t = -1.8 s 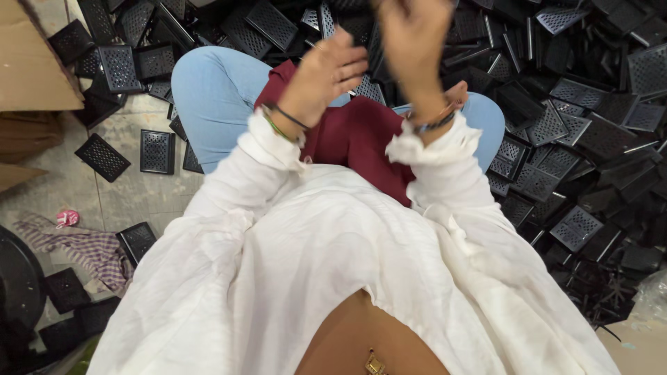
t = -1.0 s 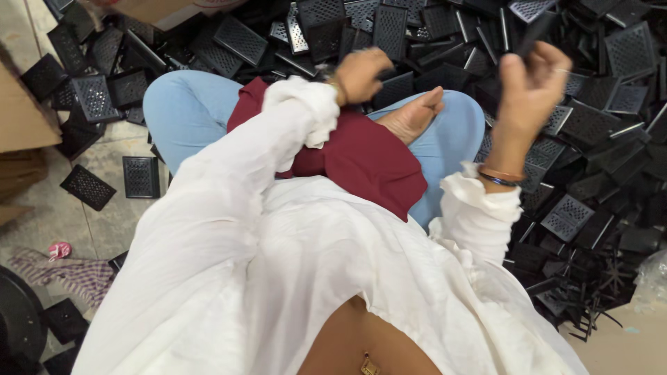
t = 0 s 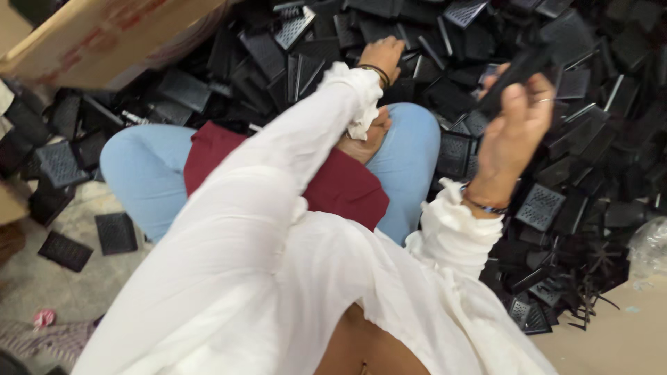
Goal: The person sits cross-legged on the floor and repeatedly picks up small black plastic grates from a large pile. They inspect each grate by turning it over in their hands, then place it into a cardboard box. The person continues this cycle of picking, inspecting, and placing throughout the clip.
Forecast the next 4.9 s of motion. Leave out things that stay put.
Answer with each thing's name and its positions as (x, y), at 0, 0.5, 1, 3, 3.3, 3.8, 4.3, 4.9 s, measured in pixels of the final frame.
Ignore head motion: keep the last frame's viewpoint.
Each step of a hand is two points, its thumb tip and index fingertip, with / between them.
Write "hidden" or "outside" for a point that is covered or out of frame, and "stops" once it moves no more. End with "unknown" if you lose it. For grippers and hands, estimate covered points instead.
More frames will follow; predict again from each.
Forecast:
black plastic grate: (513, 79) (383, 76) (259, 84) hidden hidden hidden hidden hidden
black plastic grate: hidden (341, 52) (228, 79) hidden hidden hidden hidden hidden
black plastic grate: hidden hidden hidden outside outside (280, 75) (300, 91) hidden
left hand: (402, 67)/(405, 41) (327, 32)/(332, 17) (184, 61)/(219, 38) (181, 30)/(154, 6) (216, 60)/(163, 55) (195, 29)/(200, 34) (202, 31)/(209, 40) (214, 38)/(214, 47)
right hand: (508, 93)/(521, 79) (370, 93)/(381, 69) (261, 108)/(264, 74) (360, 11)/outside (334, 10)/outside (293, 82)/(292, 51) (454, 148)/(493, 139) (372, 61)/(373, 40)

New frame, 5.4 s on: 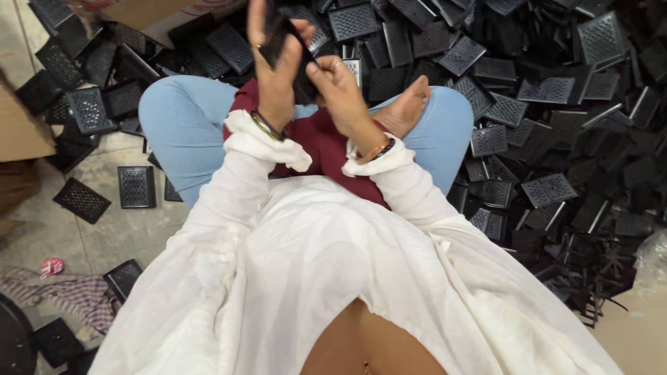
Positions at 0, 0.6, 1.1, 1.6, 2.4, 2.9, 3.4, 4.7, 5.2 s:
black plastic grate: (279, 44) (295, 98) (285, 64) (290, 64) hidden hidden hidden hidden hidden
black plastic grate: (306, 79) (325, 59) (304, 62) (301, 72) hidden hidden hidden hidden hidden
black plastic grate: hidden hidden hidden hidden outside (387, 31) (263, 74) (286, 42) (298, 13)
black plastic grate: hidden hidden hidden hidden hidden hidden (351, 0) (296, 53) (300, 16)
left hand: (290, 43)/outside (305, 55)/(304, 51) (240, 27)/(288, 16) (287, 39)/(286, 17) outside (301, 54)/(283, 35) (251, 54)/(243, 34) (295, 26)/outside (307, 28)/(289, 6)
right hand: (326, 49)/(327, 46) (329, 65)/(334, 46) (298, 85)/(303, 52) (301, 78)/(306, 43) outside outside/(379, 5) (341, 39)/(338, 4) (291, 79)/(301, 32) (337, 44)/(336, 27)

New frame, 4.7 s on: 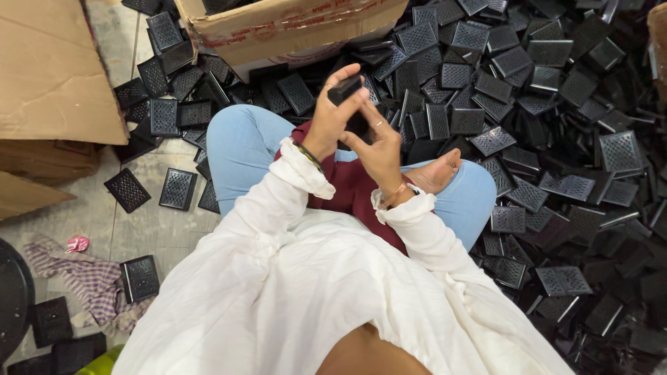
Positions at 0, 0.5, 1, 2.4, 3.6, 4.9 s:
black plastic grate: (349, 102) (364, 82) hidden hidden hidden hidden
black plastic grate: (355, 112) (365, 84) hidden hidden hidden hidden
black plastic grate: hidden hidden hidden (454, 118) (350, 98) hidden
left hand: (360, 92)/(356, 70) (371, 96)/(360, 76) outside (360, 135)/(345, 96) (319, 68)/(350, 58) (360, 37)/(347, 7)
right hand: (346, 133)/(364, 97) (390, 112)/(390, 98) (406, 120)/(435, 109) (448, 98)/(472, 102) (341, 131)/(355, 103) (441, 93)/(483, 98)

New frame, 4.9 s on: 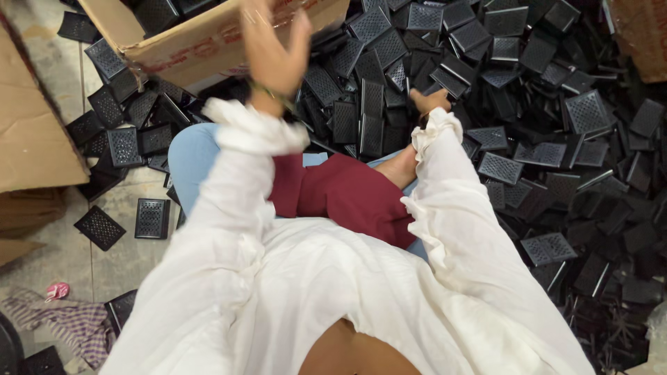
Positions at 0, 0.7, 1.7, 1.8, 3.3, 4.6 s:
black plastic grate: hidden (287, 99) (306, 101) (318, 105) hidden hidden
left hand: (310, 42)/(291, 14) (278, 77)/(275, 54) (275, 65)/(315, 65) (278, 64)/(321, 65) (260, 61)/(227, 57) (339, 143)/(344, 118)
right hand: (406, 82)/(448, 81) (331, 102)/(345, 98) (322, 120)/(331, 94) (318, 124)/(328, 96) (375, 113)/(376, 104) (354, 128)/(357, 119)

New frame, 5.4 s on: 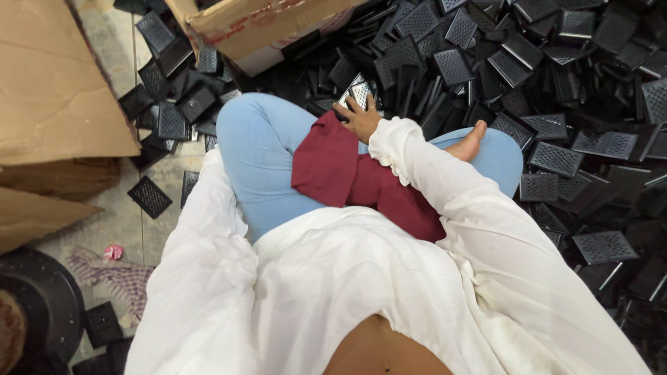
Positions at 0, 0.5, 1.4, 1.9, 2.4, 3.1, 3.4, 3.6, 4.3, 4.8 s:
black plastic grate: hidden (339, 78) (369, 54) (370, 77) (371, 97) (361, 65) (341, 62) (338, 76) (358, 92) (354, 99)
black plastic grate: hidden hidden hidden hidden hidden (429, 59) (428, 61) (426, 64) (367, 96) (359, 100)
left hand: (251, 129)/(235, 124) (329, 96)/(316, 64) (372, 50)/(361, 32) (354, 138)/(352, 131) (365, 105)/(369, 76) (377, 85)/(360, 29) (365, 71)/(319, 22) (346, 67)/(326, 37) (321, 66)/(356, 48) (338, 71)/(356, 53)
right hand: (339, 129)/(329, 121) (346, 126)/(333, 115) (380, 87)/(381, 75) (369, 104)/(380, 101) (369, 108)/(384, 102) (411, 74)/(418, 75) (425, 67)/(435, 70) (417, 74)/(430, 75) (358, 118)/(370, 84) (353, 117)/(365, 84)

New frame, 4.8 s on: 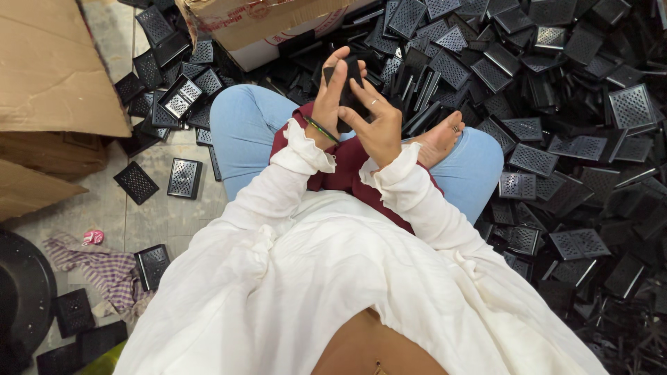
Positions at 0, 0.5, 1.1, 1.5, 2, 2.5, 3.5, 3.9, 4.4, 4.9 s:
black plastic grate: (343, 92) (336, 82) (345, 75) (354, 66) (347, 88) (343, 94) (345, 100) (338, 85) (337, 55) hidden
black plastic grate: (348, 94) (336, 82) (345, 75) (354, 66) (350, 89) (350, 94) (347, 100) (338, 85) (337, 55) hidden
left hand: (329, 64)/(347, 50) (308, 50)/(336, 42) (342, 76)/(346, 70) (339, 69)/(336, 55) (321, 67)/(335, 53) (319, 73)/(343, 48) (315, 67)/(345, 59) (309, 45)/(338, 42) (338, 72)/(335, 60) (340, 10)/outside
right hand: (341, 109)/(354, 78) (358, 97)/(352, 79) (370, 97)/(366, 83) (374, 87)/(379, 78) (343, 121)/(355, 87) (352, 113)/(367, 90) (339, 116)/(351, 87) (357, 104)/(343, 98) (375, 81)/(374, 68) (349, 113)/(361, 108)

